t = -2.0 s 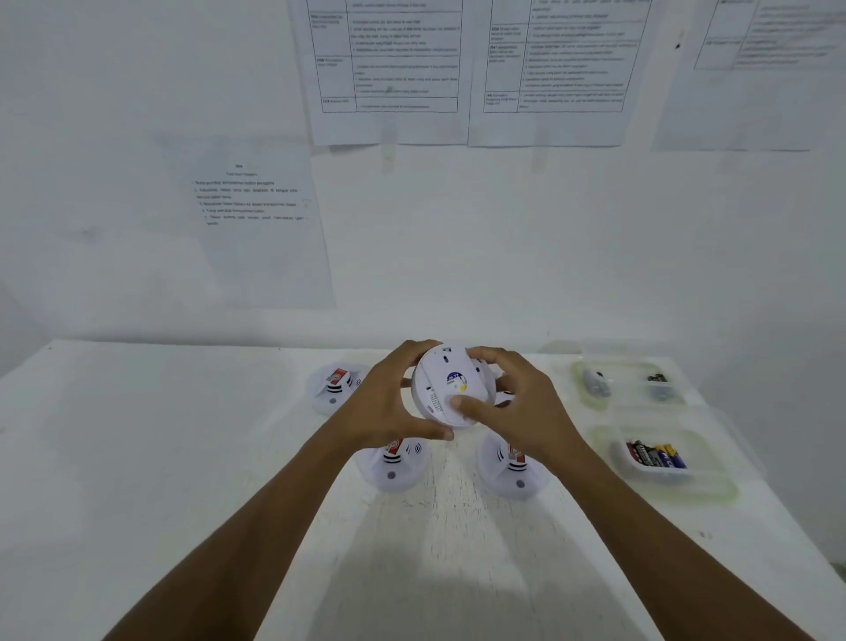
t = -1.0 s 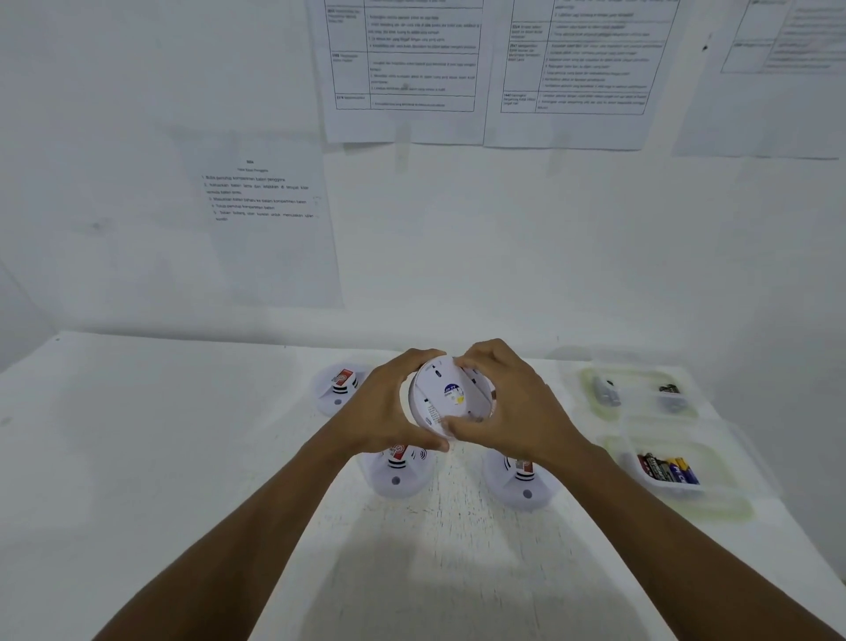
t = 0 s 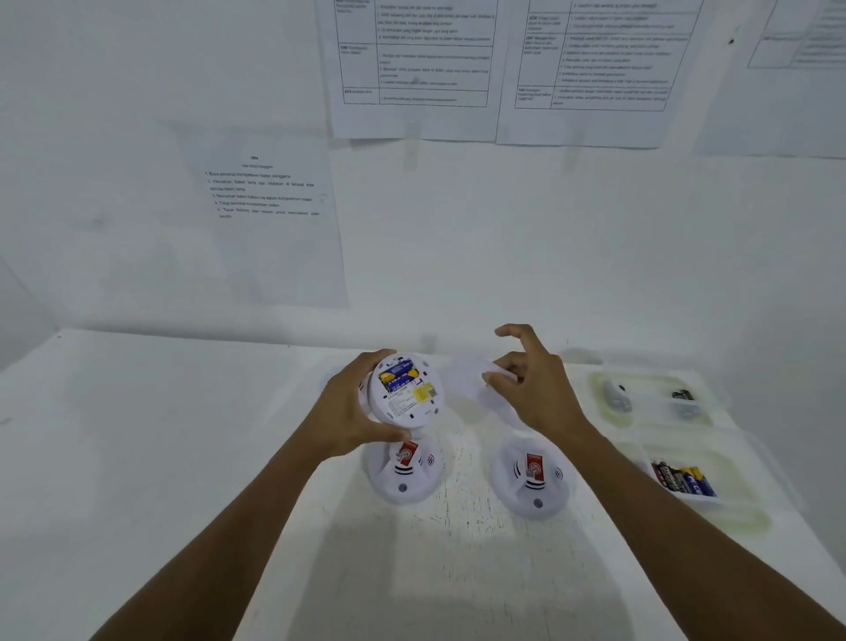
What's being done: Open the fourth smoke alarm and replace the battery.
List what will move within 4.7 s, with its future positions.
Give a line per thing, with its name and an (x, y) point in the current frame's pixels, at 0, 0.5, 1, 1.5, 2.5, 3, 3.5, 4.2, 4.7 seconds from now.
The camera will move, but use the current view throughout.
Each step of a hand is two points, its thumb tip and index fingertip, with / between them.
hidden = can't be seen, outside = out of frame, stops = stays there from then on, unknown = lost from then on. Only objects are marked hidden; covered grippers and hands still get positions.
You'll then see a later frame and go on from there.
white round smoke alarm: (403, 391) (384, 385) (421, 389) (471, 420) (508, 435) (614, 449) (651, 460) (649, 450) (633, 438)
white mounting plate: (477, 379) (443, 406) hidden hidden hidden (451, 401) stops
blue and yellow battery: (395, 371) (374, 366) (414, 368) (476, 394) (524, 414) (719, 467) (713, 481) (747, 486) (747, 486)
blue and yellow battery: (402, 381) (381, 375) (419, 379) (482, 405) (525, 420) (608, 436) (643, 445) (642, 436) (633, 426)
left hand: (413, 439)/(400, 361) (393, 426)/(380, 358) (426, 435)/(417, 354) (472, 473)/(472, 376) (520, 488)/(510, 387) (623, 510)/(608, 404) (668, 520)/(644, 417) (654, 502)/(647, 411) (644, 486)/(630, 408)
right hand: (486, 374)/(495, 337) (443, 419)/(437, 375) (441, 383)/(444, 350) (458, 407)/(486, 362) (519, 406)/(521, 386) (708, 441)/(704, 432) (705, 468)/(704, 453) (672, 439)/(664, 435) (663, 413)/(662, 423)

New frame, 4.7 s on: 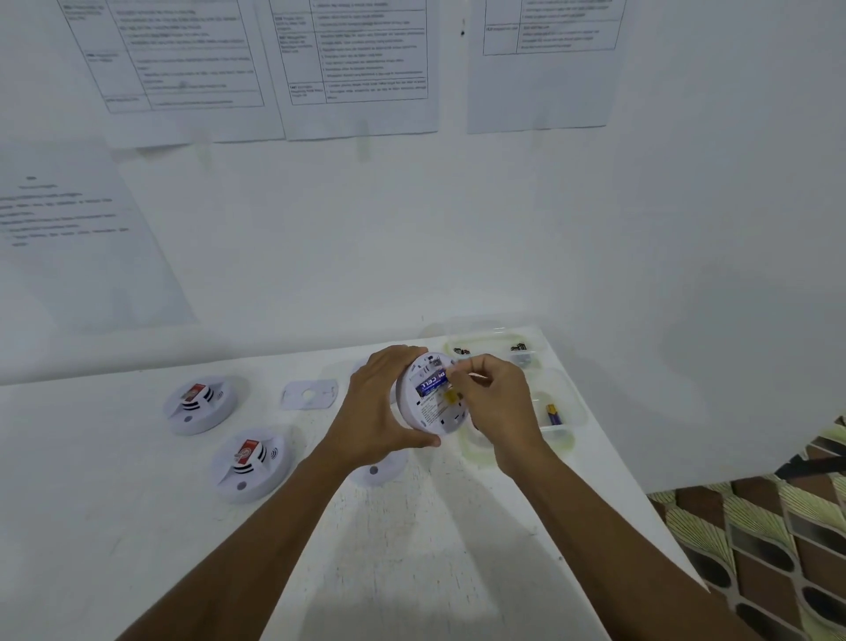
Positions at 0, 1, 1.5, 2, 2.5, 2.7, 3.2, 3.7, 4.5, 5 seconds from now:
white round smoke alarm: (431, 393) (440, 380) (415, 363) (415, 363) (418, 364) (408, 360) (406, 357) (402, 353) (405, 353) (399, 381)
blue and yellow battery: (432, 382) (541, 416) stops
black battery: hidden hidden (464, 350) (461, 324) (416, 356) (406, 357) (403, 350) (398, 344) (401, 344) (382, 361)
black battery: hidden hidden hidden (455, 346) hidden hidden hidden (461, 351) (451, 310) (390, 363)
left hand: (443, 432)/(426, 366) (452, 422)/(435, 346) (426, 401)/(406, 334) (427, 397)/(408, 334) (437, 400)/(416, 327) (429, 397)/(409, 324) (424, 388)/(402, 323) (414, 383)/(393, 324) (417, 385)/(395, 323) (412, 421)/(389, 342)
right hand: (452, 365)/(450, 374) (517, 361)/(519, 363) (468, 350)/(466, 346) (464, 312)/(467, 310) (427, 339)/(431, 348) (424, 348)/(425, 340) (425, 336)/(414, 333) (462, 351)/(459, 347) (459, 313)/(459, 304) (393, 369)/(395, 363)

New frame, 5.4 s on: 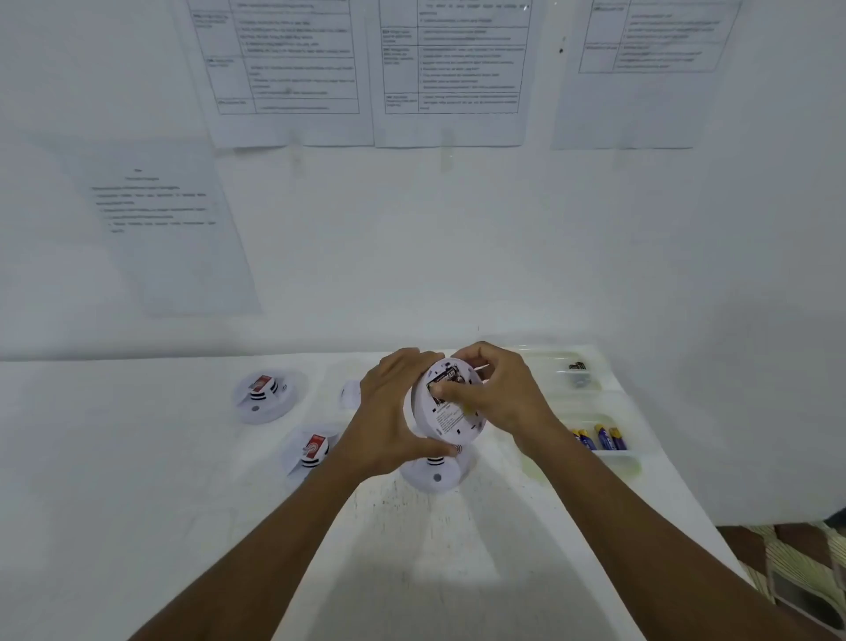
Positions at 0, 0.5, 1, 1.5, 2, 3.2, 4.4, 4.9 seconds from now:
white round smoke alarm: (447, 400) (336, 383) (284, 379) (327, 381) (386, 392) (380, 389) (392, 374) (399, 364)
white mounting plate: (350, 395) (359, 395) (368, 394) (376, 366) (396, 389) (392, 383) hidden hidden
black battery: (447, 386) (332, 372) (281, 369) (325, 372) hidden hidden hidden hidden
black battery: (443, 377) (328, 364) (278, 361) (322, 364) hidden hidden hidden hidden
left hand: (462, 439)/(449, 363) (343, 426)/(329, 351) (292, 417)/(279, 349) (335, 423)/(321, 349) (402, 435)/(388, 366) (400, 427)/(379, 352) (413, 417)/(382, 334) (411, 402)/(391, 338)
right hand: (432, 387)/(451, 365) (398, 375)/(398, 371) (357, 405)/(354, 369) (373, 356)/(382, 329) (370, 404)/(387, 375) (371, 387)/(380, 362) (416, 379)/(417, 353) (425, 367)/(419, 344)

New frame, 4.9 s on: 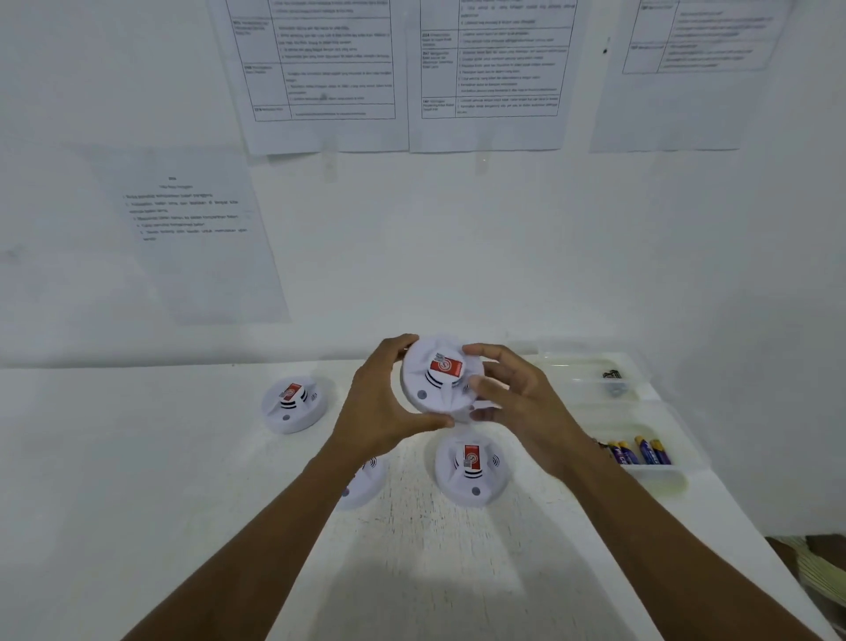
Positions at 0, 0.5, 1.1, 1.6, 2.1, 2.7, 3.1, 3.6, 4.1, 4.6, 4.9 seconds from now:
white round smoke alarm: (442, 375) (447, 381) (454, 392) (451, 390) (447, 393) (447, 392) (445, 390) stops
left hand: (454, 414)/(434, 349) (453, 423)/(430, 347) (445, 407)/(431, 351) (437, 399)/(436, 362) stops
right hand: (468, 379)/(461, 354) (460, 395)/(466, 359) (453, 419)/(470, 371) (450, 413)/(469, 369) (447, 414)/(464, 371) (463, 403)/(461, 373) (462, 400)/(461, 371) (463, 397)/(461, 368) (461, 394)/(461, 367) stops

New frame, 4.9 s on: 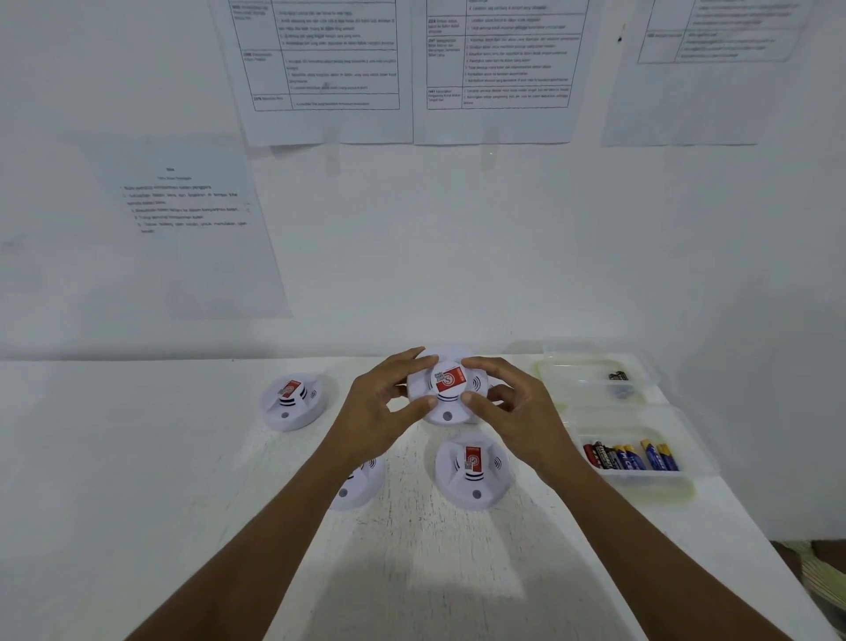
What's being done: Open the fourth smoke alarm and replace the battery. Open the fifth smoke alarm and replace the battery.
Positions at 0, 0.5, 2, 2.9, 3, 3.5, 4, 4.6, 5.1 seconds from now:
white round smoke alarm: (448, 386) (447, 385) (379, 389) stops
white round smoke alarm: hidden hidden (470, 391) (469, 390) (474, 389) (474, 372) (486, 409) (480, 427) (471, 427)
white mounting plate: hidden hidden hidden hidden hidden hidden (486, 407) (483, 420) (476, 421)
left hand: (435, 396)/(434, 356) (432, 393)/(432, 355) (375, 401)/(357, 356) (464, 407)/(455, 365) (466, 407)/(458, 373) (451, 370)/(446, 344) (486, 456)/(464, 368) (485, 473)/(470, 380) (476, 468)/(464, 382)
right hand: (463, 391)/(464, 364) (462, 392)/(462, 363) (387, 402)/(404, 356) (484, 391)/(489, 370) (493, 394)/(489, 368) (487, 380)/(505, 339) (512, 401)/(516, 380) (476, 444)/(490, 386) (471, 459)/(474, 383)

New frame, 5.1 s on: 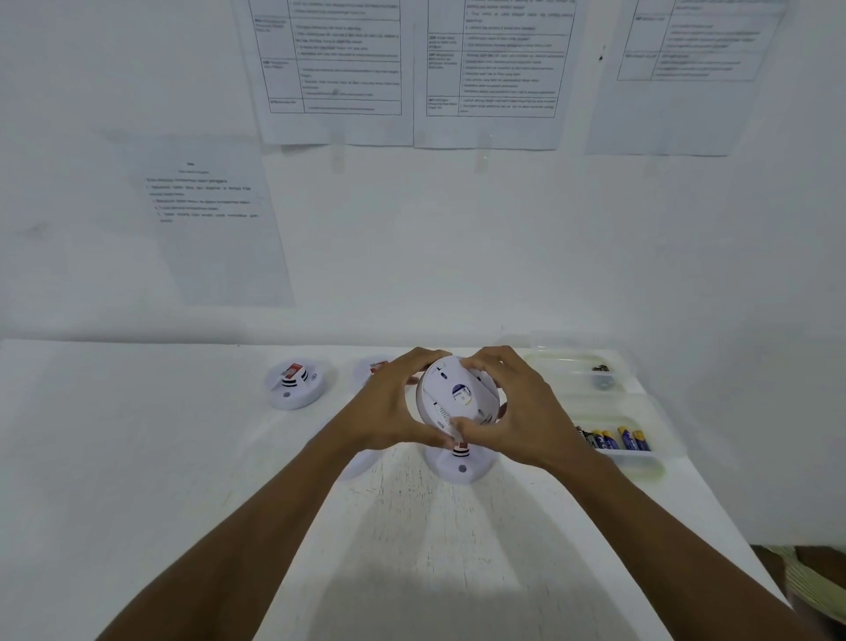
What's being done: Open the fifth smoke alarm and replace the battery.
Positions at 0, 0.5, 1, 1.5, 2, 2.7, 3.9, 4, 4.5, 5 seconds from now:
white round smoke alarm: (456, 398) (440, 390) (410, 376) (433, 367) (464, 379) (469, 386) (542, 390) (554, 392) (565, 394) (542, 395)
blue and yellow battery: hidden (423, 378) (401, 361) (426, 352) (464, 359) (480, 361) (626, 432) hidden hidden hidden
blue and yellow battery: hidden (429, 387) (407, 368) (431, 361) (464, 370) hidden (541, 379) (553, 380) (564, 384) (537, 385)
left hand: (460, 436)/(452, 360) (444, 428)/(435, 359) (412, 415)/(404, 350) (432, 404)/(428, 339) (463, 420)/(458, 347) (475, 424)/(474, 344) (542, 437)/(531, 352) (553, 438)/(544, 353) (567, 440)/(552, 358) (552, 430)/(531, 355)
right hand: (454, 425)/(461, 361) (482, 380)/(473, 343) (490, 370)/(475, 357) (449, 363)/(448, 347) (482, 376)/(492, 363) (465, 365)/(485, 340) (617, 415)/(620, 415) (620, 419)/(628, 422) (603, 387)/(597, 384) (562, 379)/(557, 382)

